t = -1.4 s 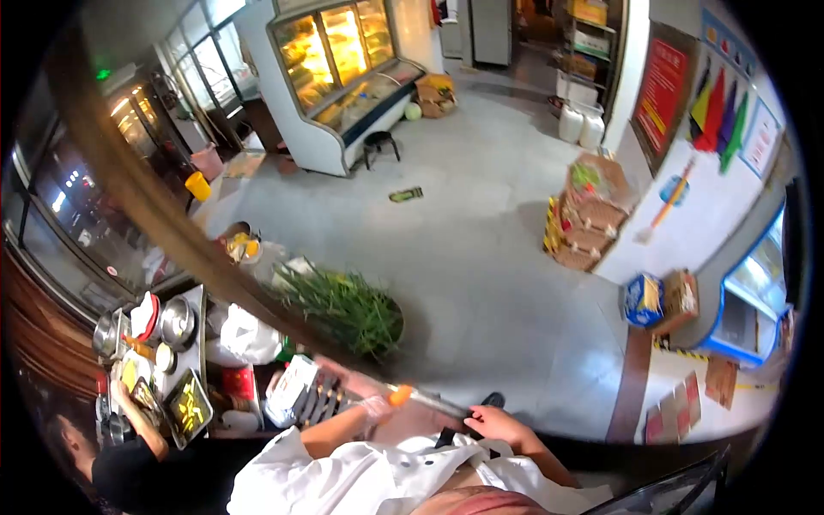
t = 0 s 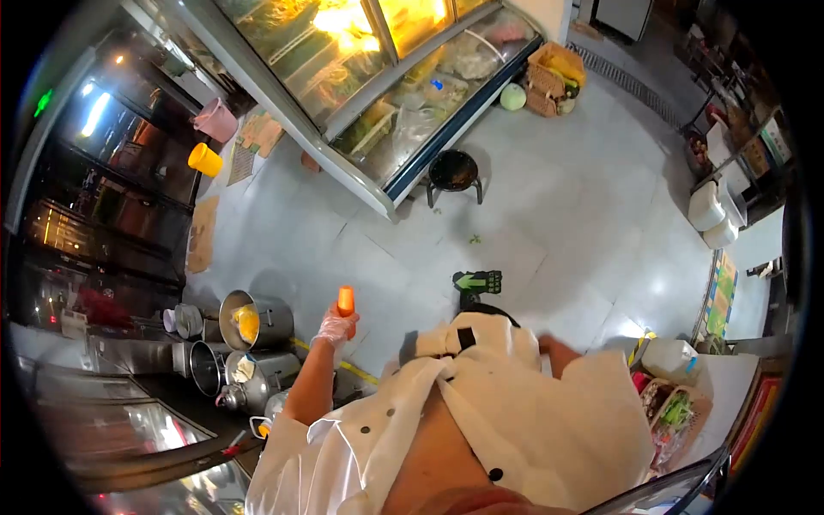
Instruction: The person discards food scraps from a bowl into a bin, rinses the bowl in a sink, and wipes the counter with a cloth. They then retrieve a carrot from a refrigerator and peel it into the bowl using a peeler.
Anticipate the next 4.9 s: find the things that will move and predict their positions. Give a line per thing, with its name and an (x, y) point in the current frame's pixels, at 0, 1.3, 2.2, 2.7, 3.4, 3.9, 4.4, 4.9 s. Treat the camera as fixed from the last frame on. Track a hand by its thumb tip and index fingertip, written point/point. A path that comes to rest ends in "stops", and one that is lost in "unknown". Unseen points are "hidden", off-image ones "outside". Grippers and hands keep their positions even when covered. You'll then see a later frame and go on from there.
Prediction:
short cut carrot piece: (345, 301) (282, 64) (343, 3) outside outside outside outside outside
sliding glass refrigerator door: (313, 49) (313, 49) outside outside stops
left hand: (357, 315)/(347, 308) (286, 58)/(275, 57) outside outside outside outside outside outside
right hand: (531, 354)/(536, 350) (422, 133)/(427, 137) (387, 48)/(388, 52) outside outside outside outside outside

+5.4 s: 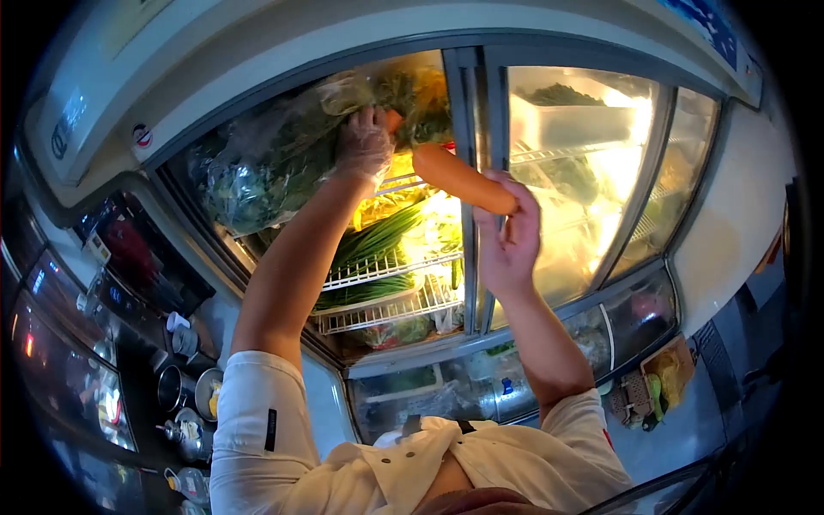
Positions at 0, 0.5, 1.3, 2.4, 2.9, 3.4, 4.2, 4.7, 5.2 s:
short cut carrot piece: (388, 120) (374, 146) (374, 146) hidden hidden hidden hidden hidden hidden
large whole carrot: (463, 179) (538, 322) (502, 374) outside hidden hidden hidden hidden hidden
sliding glass refrigerator door: (560, 187) (562, 192) (385, 219) hidden hidden hidden hidden hidden hidden
left hand: (391, 134)/(380, 109) (472, 203)/(481, 194) (315, 265)/(314, 258) outside outside unknown
right hand: (479, 210)/(501, 179) (565, 299)/(561, 274) (526, 344)/(518, 326) outside outside unknown

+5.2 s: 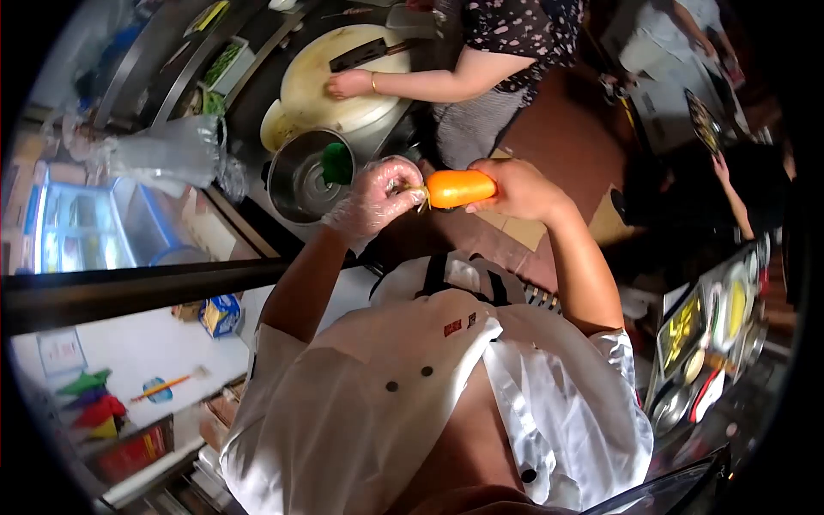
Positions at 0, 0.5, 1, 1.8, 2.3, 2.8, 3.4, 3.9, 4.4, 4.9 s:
large whole carrot: (461, 188) (458, 157) (433, 203) (397, 315) (386, 348) (406, 355) (426, 366) (435, 359) (434, 355) (429, 353)
left hand: (416, 197)/(415, 189) (398, 149)/(390, 143) (388, 207)/(384, 202) (375, 312)/(376, 308) (363, 341)/(361, 338) (381, 335)/(377, 328) (393, 332)/(392, 327) (400, 344)/(403, 336) (411, 337)/(406, 333) (404, 331)/(402, 330)
right hand: (474, 212)/(471, 181) (462, 187)/(461, 160) (450, 213)/(452, 187) (399, 332)/(416, 319) (391, 366)/(405, 351) (399, 374)/(415, 358) (420, 383)/(439, 366) (439, 377)/(455, 372) (443, 382)/(454, 377) (428, 372)/(445, 357)

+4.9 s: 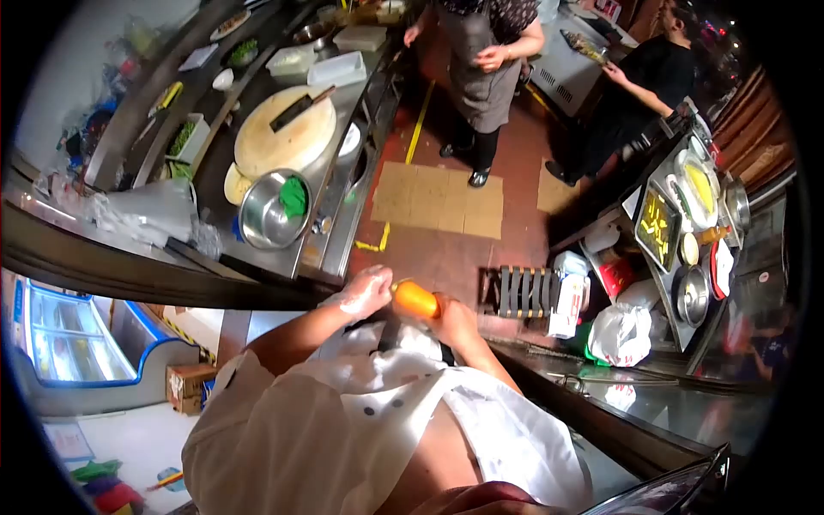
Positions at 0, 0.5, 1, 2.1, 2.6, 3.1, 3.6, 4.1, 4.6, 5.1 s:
large whole carrot: (416, 300) (453, 301) (449, 334) (468, 418) (480, 346) (429, 230) (408, 131) (384, 71) (321, 91) (250, 142)
left hand: (386, 288)/(383, 286) (323, 192)/(321, 191) (230, 191)/(228, 184) (274, 167)/(273, 158) (321, 215)/(326, 206) (389, 225)/(401, 235) (353, 108)/(377, 115) (344, 75)/(350, 80) (318, 90)/(328, 95) (249, 142)/(258, 146)
right hand: (423, 319)/(433, 301) (445, 319)/(464, 309) (440, 348)/(455, 346) (454, 426)/(460, 434) (471, 356)/(479, 357) (424, 249)/(435, 225) (409, 145)/(414, 125) (395, 73)/(387, 59) (330, 80)/(306, 73) (306, 105)/(303, 103)

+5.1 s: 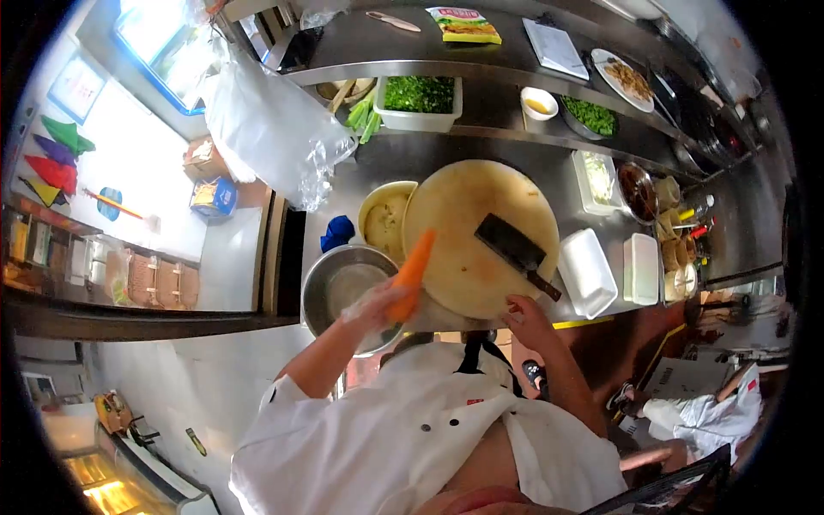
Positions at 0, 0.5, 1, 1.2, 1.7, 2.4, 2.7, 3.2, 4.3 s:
large whole carrot: (412, 274) (358, 335) (288, 307) (284, 301) (380, 210) (373, 238) (361, 243) (370, 233) (360, 236)
metal vegetable peeler: (393, 21) (393, 21) (392, 21) (408, 54) (467, 206) (382, 245) (406, 209) (375, 226) (406, 205)
left hand: (403, 288)/(415, 280) (368, 349)/(369, 342) (306, 312)/(301, 310) (307, 305)/(297, 303) (372, 211)/(387, 214) (352, 234)/(376, 235) (342, 243)/(366, 247) (349, 232)/(371, 235) (344, 234)/(366, 239)
right hand: (504, 315)/(511, 297) (420, 82)/(422, 75) (395, 24)/(398, 10) (402, 22)/(407, 21) (485, 226)/(484, 216) (396, 248)/(407, 247) (415, 207)/(425, 211) (386, 230)/(392, 230) (411, 207)/(419, 212)

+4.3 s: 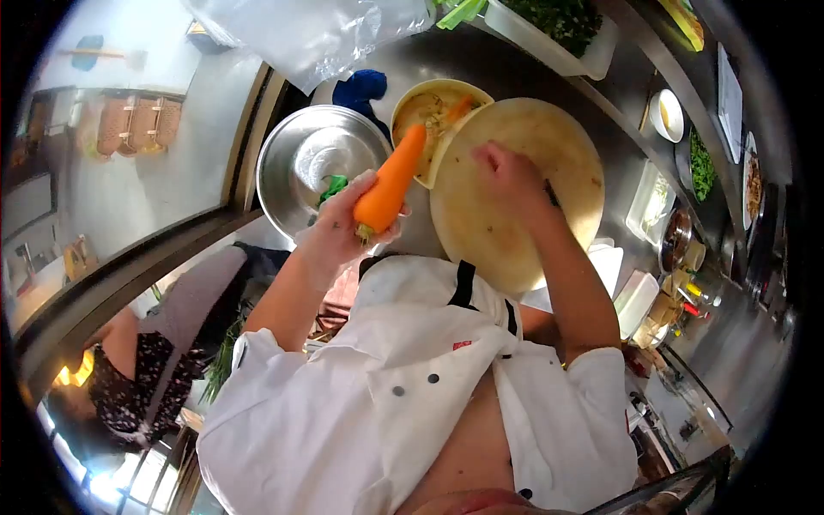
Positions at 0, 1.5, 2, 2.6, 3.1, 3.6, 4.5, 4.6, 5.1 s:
large whole carrot: (391, 180) (401, 174) (406, 170) (407, 170) (394, 184) (401, 184) (394, 169) (399, 167) (397, 182)
metal vegetable peeler: (469, 147) (415, 168) (409, 188) (414, 182) (463, 141) (463, 122) (451, 154) (415, 184) (473, 132)
left hand: (367, 172)/(398, 185) (370, 168)/(404, 177) (374, 169)/(402, 173) (379, 162)/(412, 172) (373, 174)/(405, 183) (374, 173)/(409, 185) (370, 165)/(399, 173) (376, 164)/(404, 171) (371, 177)/(403, 187)
right hand: (475, 155)/(479, 161) (435, 177)/(449, 181) (432, 199)/(443, 199) (437, 198)/(442, 196) (474, 150)/(478, 153) (479, 130)/(480, 131) (463, 164)/(471, 168) (437, 193)/(449, 195) (486, 142)/(492, 150)

